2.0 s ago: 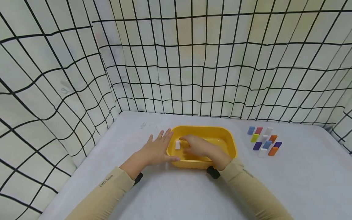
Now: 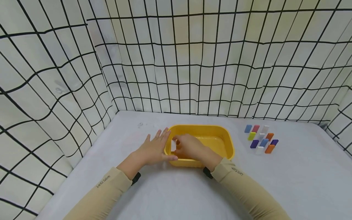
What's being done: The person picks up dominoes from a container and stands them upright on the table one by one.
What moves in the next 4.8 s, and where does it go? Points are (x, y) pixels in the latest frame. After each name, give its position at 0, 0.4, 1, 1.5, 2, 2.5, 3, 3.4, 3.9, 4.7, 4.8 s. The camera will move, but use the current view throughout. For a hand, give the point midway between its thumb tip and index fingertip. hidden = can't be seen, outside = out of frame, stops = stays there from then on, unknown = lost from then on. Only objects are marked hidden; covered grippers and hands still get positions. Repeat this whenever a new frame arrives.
white domino: (173, 146) (174, 147) (174, 144) (177, 137) (185, 132) (195, 129) (210, 132) (224, 134) (248, 134) (278, 136) (280, 137)
right hand: (167, 146) (167, 147) (167, 144) (170, 137) (177, 132) (188, 128) (204, 130) (220, 131) (245, 132) (274, 135) (276, 137)

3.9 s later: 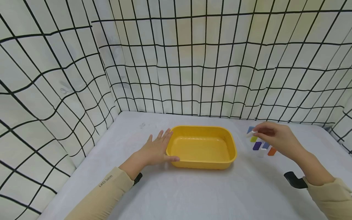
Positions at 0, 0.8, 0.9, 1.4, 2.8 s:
white domino: (250, 135) (281, 137) (283, 139) (285, 149) hidden
right hand: (247, 134) (277, 137) (279, 138) (281, 147) unknown

